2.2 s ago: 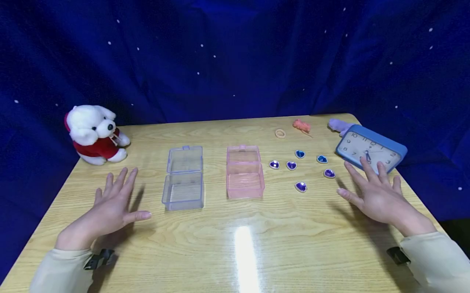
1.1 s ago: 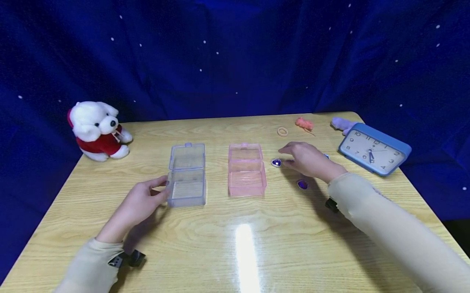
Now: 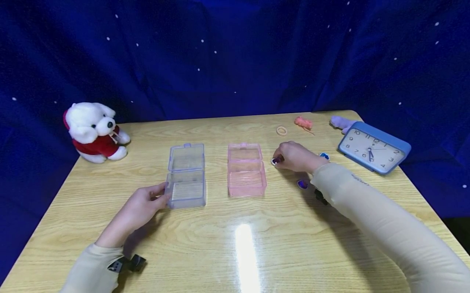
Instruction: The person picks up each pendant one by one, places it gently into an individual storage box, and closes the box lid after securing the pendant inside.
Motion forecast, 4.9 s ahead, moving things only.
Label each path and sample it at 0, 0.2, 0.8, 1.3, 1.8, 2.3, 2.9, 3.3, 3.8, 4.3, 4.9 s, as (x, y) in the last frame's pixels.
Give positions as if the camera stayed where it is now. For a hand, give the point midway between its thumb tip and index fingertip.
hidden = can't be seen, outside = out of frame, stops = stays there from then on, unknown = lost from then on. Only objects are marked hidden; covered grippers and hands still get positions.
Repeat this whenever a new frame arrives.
purple heart pendant: (276, 161) (276, 161) (274, 148) (236, 148) (180, 176) (176, 193) (181, 193) stops
right hand: (277, 163) (278, 164) (278, 152) (244, 153) (190, 178) (183, 186) (185, 182) (213, 156) (294, 144) (302, 161) (296, 165)

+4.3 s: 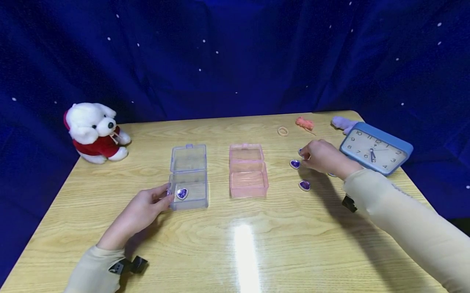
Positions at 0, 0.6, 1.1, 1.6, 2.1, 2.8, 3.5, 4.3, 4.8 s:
purple heart pendant: (295, 164) (294, 163) (294, 162) (291, 155) (253, 153) (194, 179) (196, 187) (199, 196) (199, 196)
right hand: (304, 161) (297, 166) (296, 166) (293, 159) (259, 157) (202, 180) (197, 188) (201, 172) (267, 140)

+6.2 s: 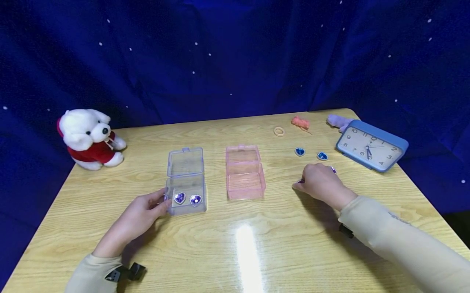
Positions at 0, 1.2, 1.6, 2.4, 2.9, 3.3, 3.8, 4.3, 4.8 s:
purple heart pendant: (300, 183) (281, 158) (233, 160) (186, 188) (188, 189) stops
right hand: (300, 186) (279, 159) (236, 162) (193, 188) (191, 189) (190, 188) (203, 168) (274, 132) (328, 156)

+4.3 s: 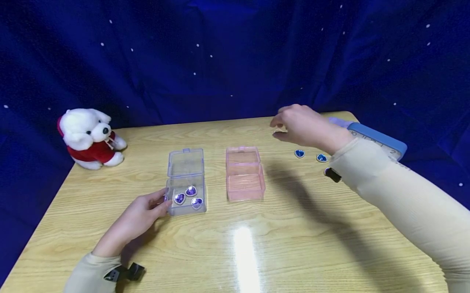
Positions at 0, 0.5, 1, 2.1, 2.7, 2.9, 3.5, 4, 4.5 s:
purple heart pendant: (329, 172) (329, 172) (328, 173) (327, 171) (285, 157) (256, 158) (188, 182) (181, 193) (180, 197)
right hand: (274, 133) (327, 158) (330, 174) (325, 175) (287, 160) (261, 161) (198, 184) (190, 194) (189, 197)

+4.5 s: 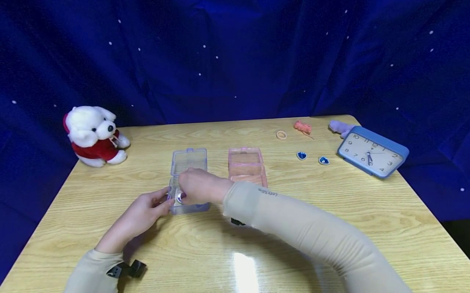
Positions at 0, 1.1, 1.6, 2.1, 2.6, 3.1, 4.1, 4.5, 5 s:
purple heart pendant: (183, 196) (183, 207) stops
blue heart pendant: (301, 155) (301, 155) (301, 155) (301, 155) (301, 155) (303, 153) (299, 155) (287, 148) (257, 159)
left hand: (179, 191) (179, 191) (178, 191) (193, 175) (234, 175) (236, 177) (240, 181) (240, 179) (236, 177)
right hand: (192, 197) (207, 162) (229, 146) (281, 140) (305, 150) (306, 156) (301, 158) (290, 152) (258, 162)

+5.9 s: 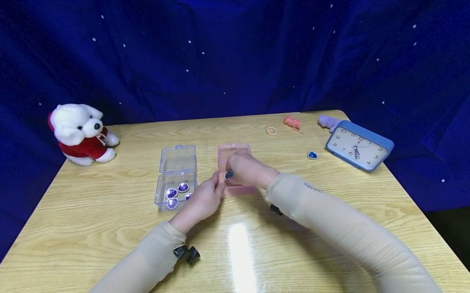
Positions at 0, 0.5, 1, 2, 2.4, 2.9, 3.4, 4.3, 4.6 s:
blue heart pendant: (312, 155) (312, 155) (312, 155) (312, 154) (310, 153) (310, 156) (305, 150) (245, 163) (241, 171)
right hand: (234, 180) (234, 172) (289, 141) (309, 155) (310, 156) (310, 157) (304, 152) (248, 163) (246, 174)

